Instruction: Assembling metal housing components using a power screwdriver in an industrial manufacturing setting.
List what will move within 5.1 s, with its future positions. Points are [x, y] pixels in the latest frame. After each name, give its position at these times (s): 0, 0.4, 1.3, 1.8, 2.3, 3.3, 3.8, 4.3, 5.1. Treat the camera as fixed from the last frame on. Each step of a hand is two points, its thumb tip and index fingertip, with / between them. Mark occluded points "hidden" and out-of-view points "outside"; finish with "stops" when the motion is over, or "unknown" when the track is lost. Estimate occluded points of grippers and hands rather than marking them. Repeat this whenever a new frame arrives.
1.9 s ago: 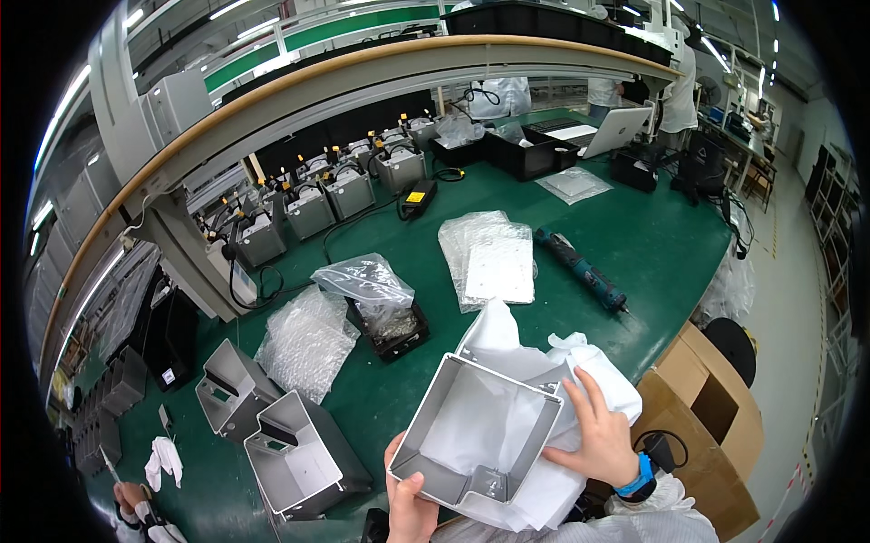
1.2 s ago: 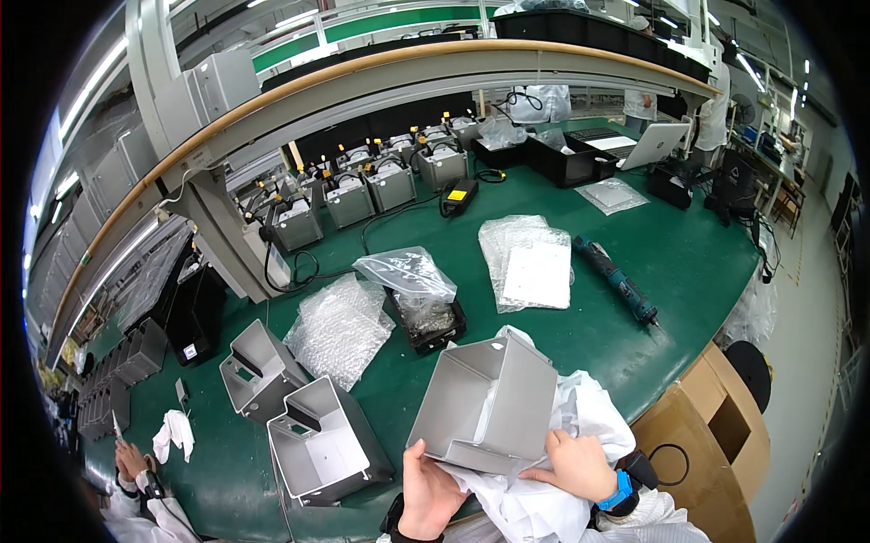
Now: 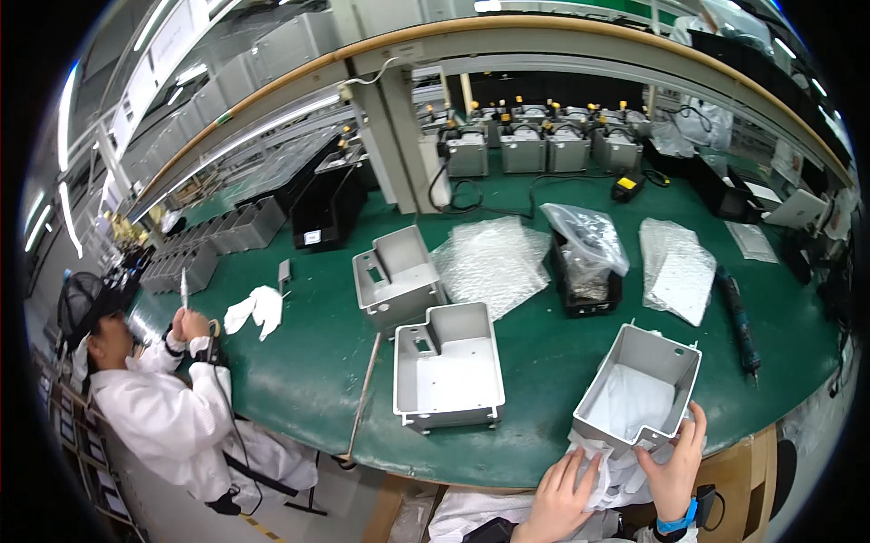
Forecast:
gray open-ended metal housing: [636, 390] [644, 391] [661, 387] stops
white wrapping sheet: [614, 462] [609, 458] [576, 416] [537, 444] [525, 485] [407, 520] hidden hidden hidden
left hand: [593, 504]/[589, 462] [568, 502]/[578, 471] [549, 509]/[550, 488] [552, 512]/[554, 488] [540, 524]/[537, 497] [393, 519]/[385, 526] [436, 477]/[428, 481] [446, 464]/[440, 467] [407, 488]/[407, 490]
right hand: [648, 455]/[681, 417] [655, 441]/[671, 425] [664, 461]/[682, 442] outside/[524, 506] [518, 542]/[531, 511] [541, 486]/[553, 465] [523, 492]/[536, 472] [513, 500]/[528, 470] [500, 504]/[507, 477]

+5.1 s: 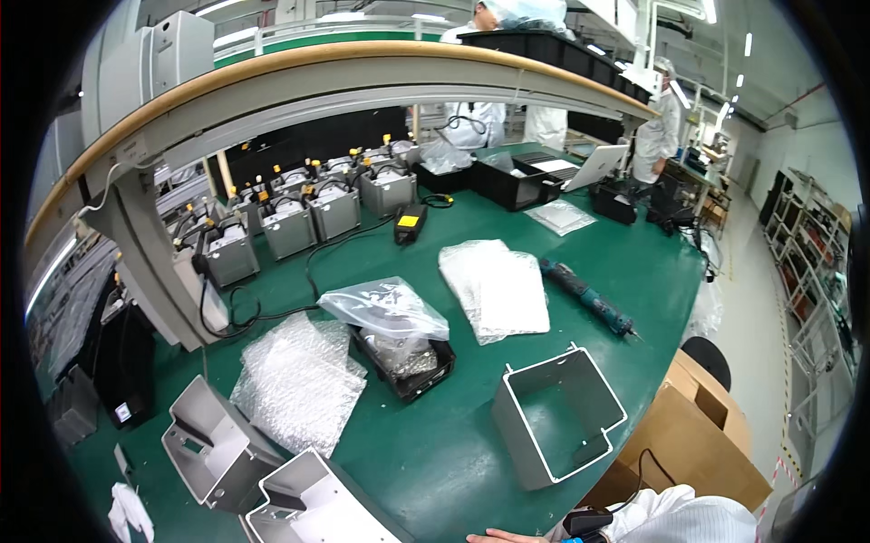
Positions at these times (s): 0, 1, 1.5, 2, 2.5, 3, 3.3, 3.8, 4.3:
right hand: outside [617, 444]/[622, 433] [634, 423]/[618, 413] [639, 433]/[621, 422] [640, 430]/[630, 426] [641, 429]/[633, 424] [650, 427]/[639, 419] [646, 414]/[634, 408] [646, 414]/[633, 403]

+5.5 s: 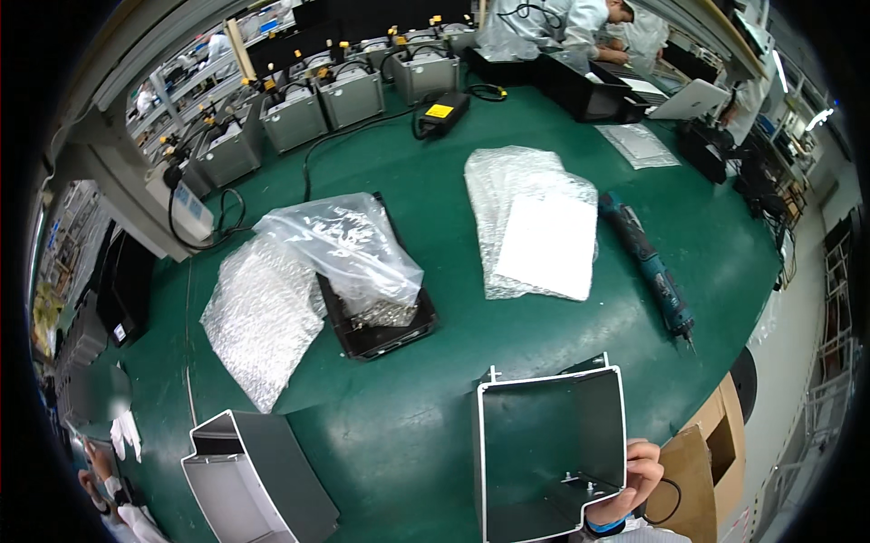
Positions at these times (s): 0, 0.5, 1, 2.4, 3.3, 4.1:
gray open-ended metal housing: [549, 452] [551, 451] [556, 436] [504, 481] [452, 502] [434, 474]
left hand: outside outside [261, 542]/outside outside/[396, 540] outside/[377, 537] [368, 536]/[362, 506]
right hand: [631, 493]/[627, 464] [632, 492]/[627, 465] [649, 480]/[646, 448] [551, 518]/[579, 526] outside/[502, 526] [474, 534]/[479, 527]

